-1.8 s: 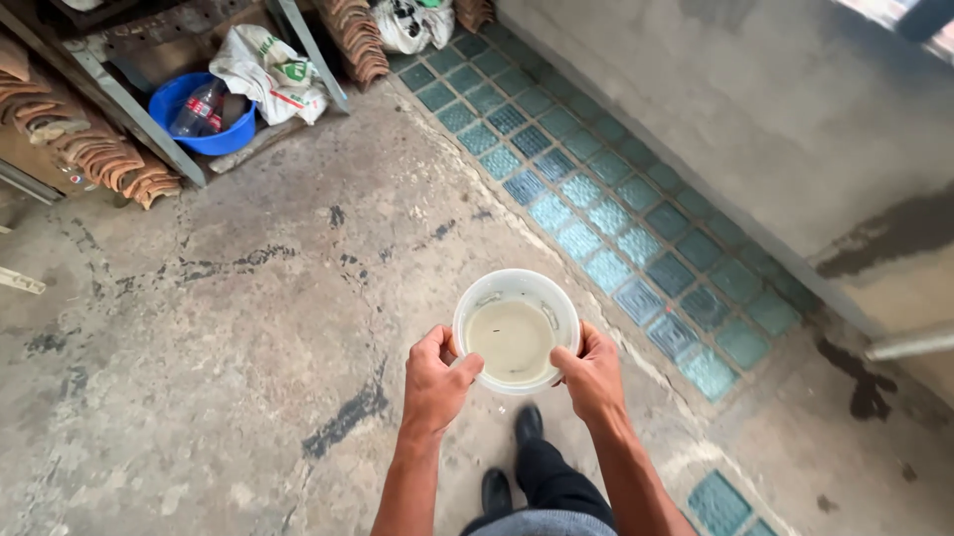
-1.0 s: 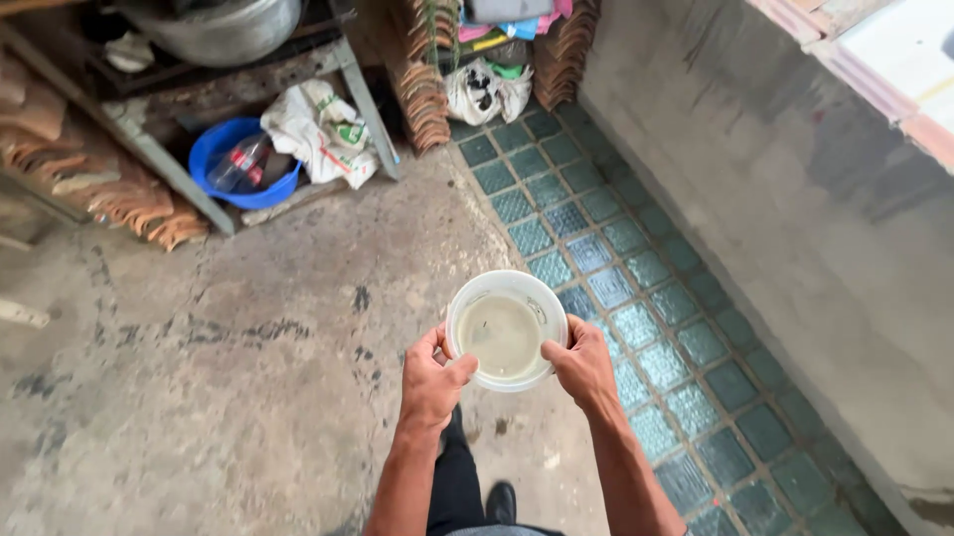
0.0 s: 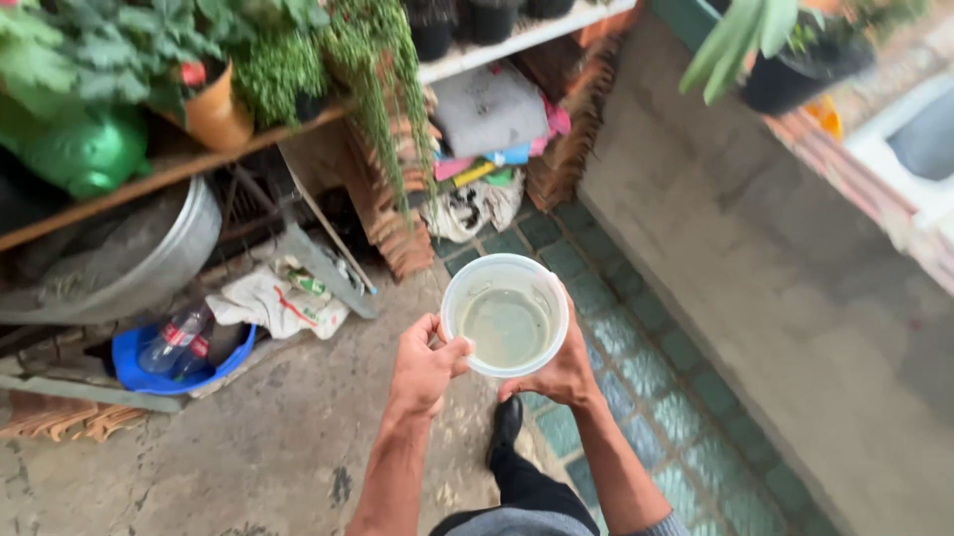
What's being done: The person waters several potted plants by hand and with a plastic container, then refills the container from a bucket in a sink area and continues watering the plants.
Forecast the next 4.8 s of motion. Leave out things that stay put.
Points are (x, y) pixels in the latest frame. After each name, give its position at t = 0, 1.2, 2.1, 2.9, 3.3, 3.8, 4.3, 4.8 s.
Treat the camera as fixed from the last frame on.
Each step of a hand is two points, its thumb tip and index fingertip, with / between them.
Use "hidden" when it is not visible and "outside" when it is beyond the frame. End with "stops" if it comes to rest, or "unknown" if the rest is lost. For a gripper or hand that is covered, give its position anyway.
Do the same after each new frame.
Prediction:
translucent plastic container: (505, 316) outside outside outside outside outside stops
left hand: (468, 342)/(459, 326) outside outside outside outside stops
right hand: (504, 398)/(546, 276) outside outside outside outside outside stops

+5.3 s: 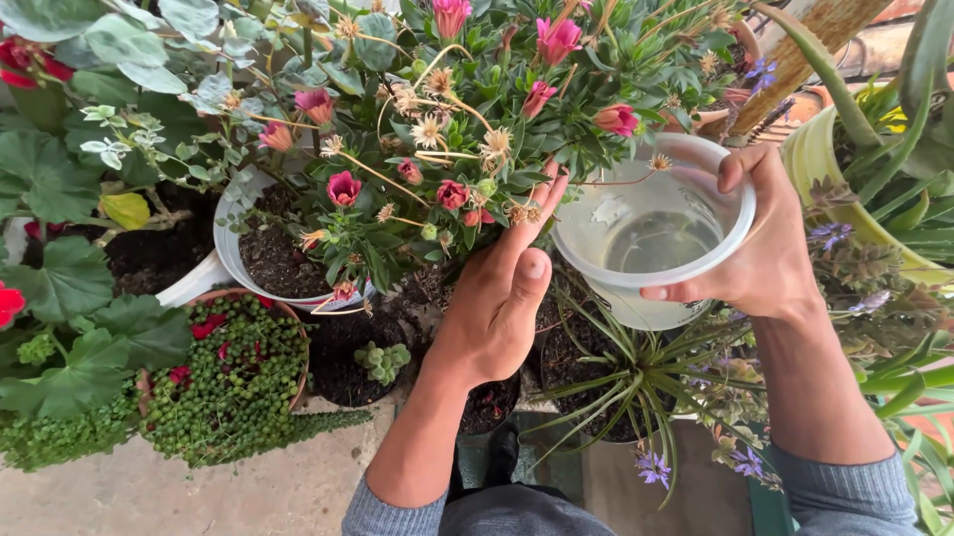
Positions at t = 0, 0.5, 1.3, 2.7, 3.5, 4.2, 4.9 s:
translucent plastic container: (653, 228) (645, 226) (675, 231) (753, 446) outside (369, 519) (322, 421)
left hand: (535, 253)/(546, 170) (525, 251)/(550, 174) (540, 258)/(546, 173) (601, 522)/(615, 377) outside/(401, 470) (216, 488)/(343, 403) (211, 369)/(298, 321)
right hand: (657, 292)/(722, 189) (651, 291)/(714, 188) (683, 296)/(763, 205) outside/(875, 418) outside outside/(457, 493) (306, 506)/(401, 385)

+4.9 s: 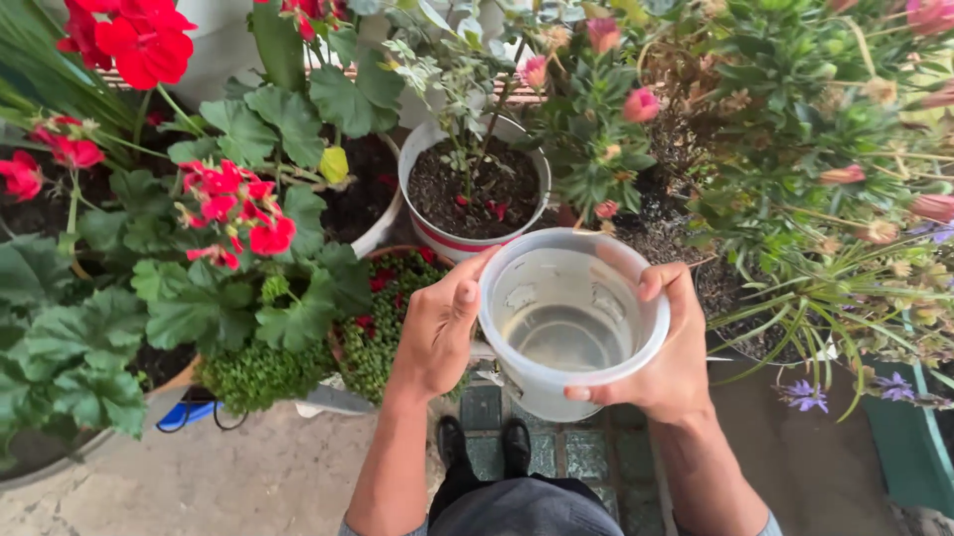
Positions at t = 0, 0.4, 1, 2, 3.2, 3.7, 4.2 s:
translucent plastic container: (571, 322) (545, 270) (531, 247) (530, 248) (528, 253) (564, 280) (562, 295)
left hand: (473, 278)/(501, 253) (458, 280)/(467, 214) (466, 238)/(462, 196) (459, 231)/(459, 199) (461, 241)/(459, 193) (451, 260)/(401, 197) (445, 272)/(399, 223)
right hand: (577, 391)/(638, 287) (551, 313)/(614, 224) (535, 268)/(593, 187) (534, 257)/(578, 189) (523, 272)/(581, 208) (563, 313)/(631, 238) (572, 342)/(630, 252)

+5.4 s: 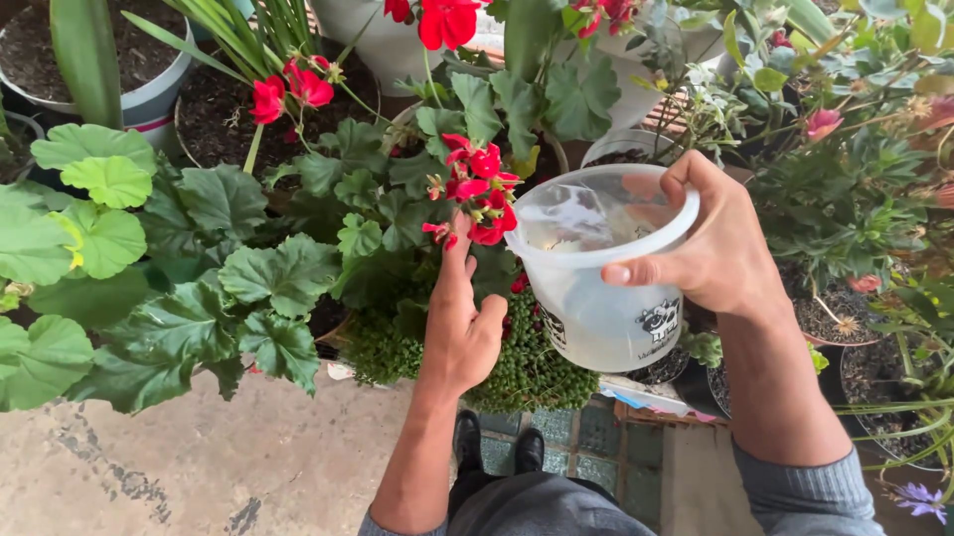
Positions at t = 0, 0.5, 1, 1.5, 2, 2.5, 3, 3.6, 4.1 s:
translucent plastic container: (604, 268) (592, 262) (590, 266) (590, 264) (592, 265) (590, 268) (600, 272) (690, 352) (688, 374)
left hand: (494, 299)/(458, 211) (493, 301)/(456, 213) (495, 304)/(461, 212) (497, 299)/(467, 214) (499, 298)/(467, 215) (505, 298)/(475, 211) (519, 302)/(498, 208) (530, 341)/(517, 265) (516, 364)/(501, 307)
right hand: (614, 272)/(672, 204) (598, 249)/(646, 195) (597, 252)/(639, 200) (606, 240)/(635, 194) (608, 235)/(634, 190) (608, 246)/(637, 199) (624, 274)/(662, 211) (708, 386)/(763, 297) (662, 406)/(729, 315)

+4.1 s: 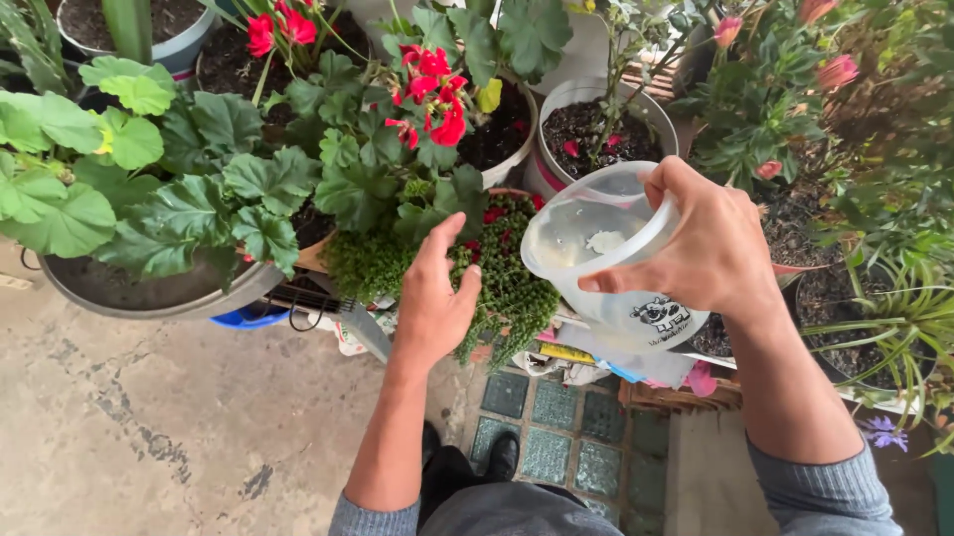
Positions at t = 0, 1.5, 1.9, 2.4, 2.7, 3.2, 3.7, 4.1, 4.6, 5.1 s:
translucent plastic container: (614, 256) (569, 249) (563, 243) (564, 238) (570, 232) (544, 250) (474, 232) (423, 216) stops
left hand: (474, 267)/(460, 214) (470, 281)/(467, 227) (469, 280)/(463, 225) (471, 281)/(464, 224) (467, 278)/(459, 224) (513, 326)/(486, 246) (400, 290)/(363, 239) (391, 300)/(346, 238) stops
right hand: (590, 284)/(651, 202) (539, 278)/(581, 198) (533, 277)/(574, 195) (538, 269)/(595, 198) (553, 256)/(625, 203) (534, 287)/(594, 218) (458, 285)/(517, 204) (400, 268)/(450, 180) (400, 265)/(436, 181) (394, 266)/(427, 180)

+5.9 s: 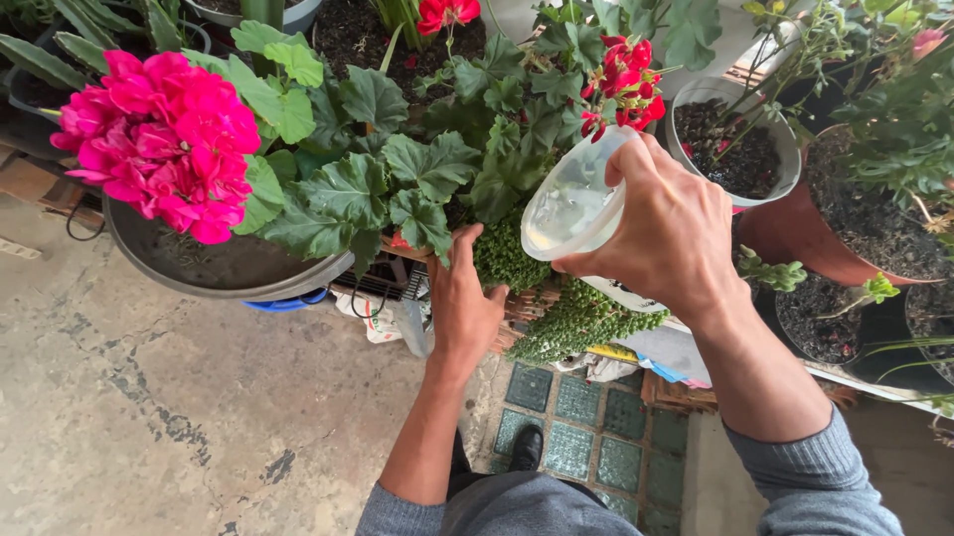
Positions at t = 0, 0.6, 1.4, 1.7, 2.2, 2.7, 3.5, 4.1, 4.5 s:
translucent plastic container: (599, 214) (603, 216) (572, 219) (544, 171) (518, 134) (503, 115) (506, 119) (502, 123) (524, 148)
left hand: (504, 290)/(477, 227) (500, 289)/(475, 227) (484, 281)/(435, 207) (470, 278)/(403, 201) (482, 288)/(448, 220) (493, 279)/(467, 213) (493, 279)/(458, 210) (493, 282)/(456, 215) (479, 283)/(463, 229)
right hand: (561, 260)/(618, 176) (568, 260)/(626, 172) (544, 277)/(621, 173) (506, 226)/(574, 109) (460, 168)/(522, 50) (446, 148)/(500, 22) (449, 149)/(507, 35) (462, 154)/(533, 42) (503, 191)/(592, 96)

